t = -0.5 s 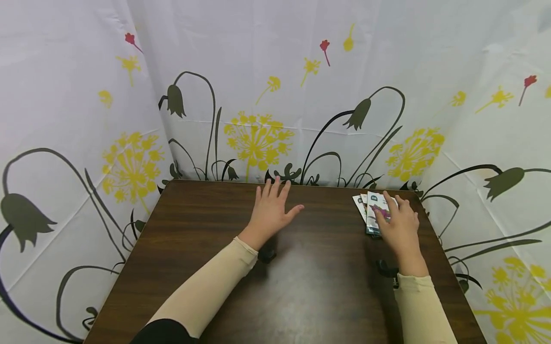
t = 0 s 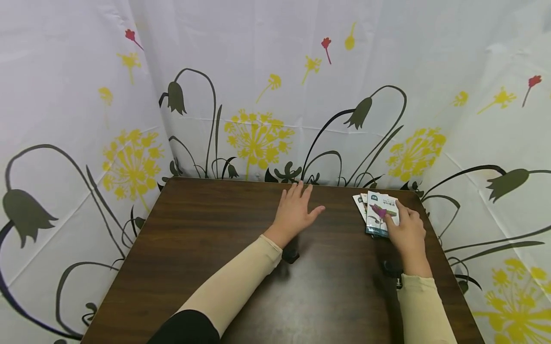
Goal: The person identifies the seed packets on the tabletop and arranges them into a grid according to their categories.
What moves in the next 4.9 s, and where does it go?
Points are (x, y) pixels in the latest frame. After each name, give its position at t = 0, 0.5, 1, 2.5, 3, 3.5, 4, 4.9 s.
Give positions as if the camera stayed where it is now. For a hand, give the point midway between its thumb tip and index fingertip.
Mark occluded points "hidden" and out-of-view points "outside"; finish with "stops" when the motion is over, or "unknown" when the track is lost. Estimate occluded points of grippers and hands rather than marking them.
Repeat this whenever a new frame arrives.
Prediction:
white seed packet with magenta flower: (381, 214) (381, 214) (382, 213) (381, 214) (374, 212) (356, 213) (348, 213) (322, 210)
left hand: (307, 195) (325, 205) (352, 218) (360, 231) (351, 220) (338, 220) (334, 220) (310, 219)
right hand: (379, 207) (378, 213) (379, 217) (377, 226) (374, 219) (351, 222) (338, 224) (312, 221)

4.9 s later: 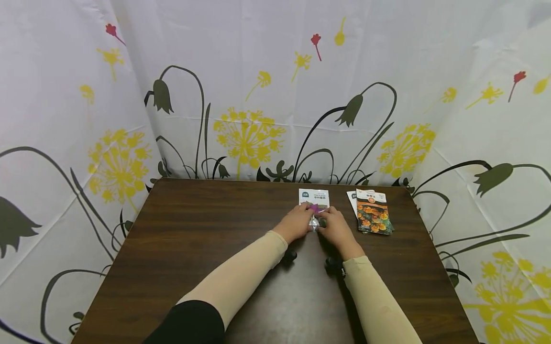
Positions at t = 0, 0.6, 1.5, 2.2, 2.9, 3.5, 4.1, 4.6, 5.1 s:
white seed packet with magenta flower: (314, 208) (289, 206) (262, 204) stops
left hand: (303, 218) (279, 216) (248, 210) (252, 209) stops
right hand: (305, 220) (282, 218) (254, 215) (253, 215) (292, 199) (339, 192) (369, 210) (371, 217) (361, 219)

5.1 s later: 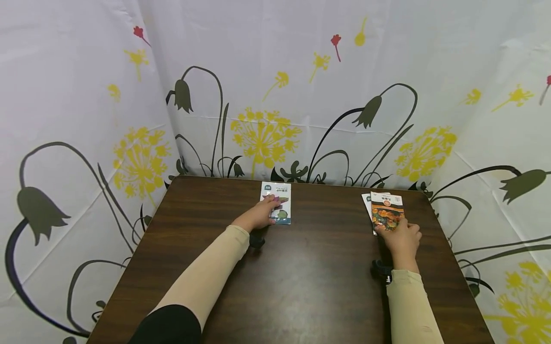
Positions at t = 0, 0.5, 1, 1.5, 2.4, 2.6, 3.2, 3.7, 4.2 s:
orange flower seed packet: (388, 213) (386, 213) (373, 213) (356, 212) (348, 210) (348, 210) (340, 206) (330, 204) (321, 203)
right hand: (376, 222) (375, 220) (363, 218) (346, 219) (337, 218) (334, 221) (322, 210) (313, 209) (305, 207)

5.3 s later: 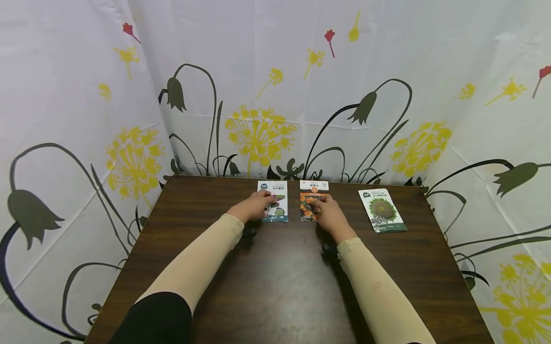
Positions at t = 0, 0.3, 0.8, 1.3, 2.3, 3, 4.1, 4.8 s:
green sunflower seed packet: (382, 210) (382, 210) (382, 210) (381, 210) (383, 209) (376, 218) (341, 249) (303, 256)
right hand: (302, 207) (310, 201) (338, 204) (373, 218) (378, 218) (372, 216) (328, 250) (291, 257)

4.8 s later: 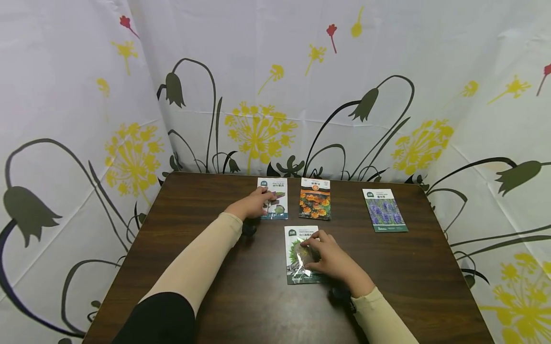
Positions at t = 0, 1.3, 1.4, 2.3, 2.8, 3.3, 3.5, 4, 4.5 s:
green sunflower seed packet: (303, 254) (270, 256) stops
right hand: (292, 255) (262, 256) (262, 256) (284, 241) (331, 221) (367, 208) (370, 208) (368, 208) (365, 211)

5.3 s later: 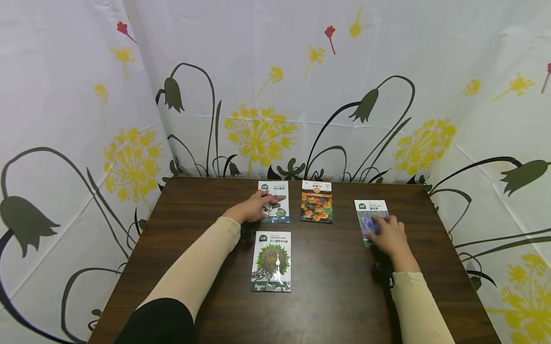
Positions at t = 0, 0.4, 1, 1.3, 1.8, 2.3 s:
lavender seed packet: (375, 223) (366, 232) (346, 249) (336, 254) (320, 264) (318, 267)
right hand: (357, 223) (348, 233) (334, 249) (325, 256) (306, 258) (304, 261)

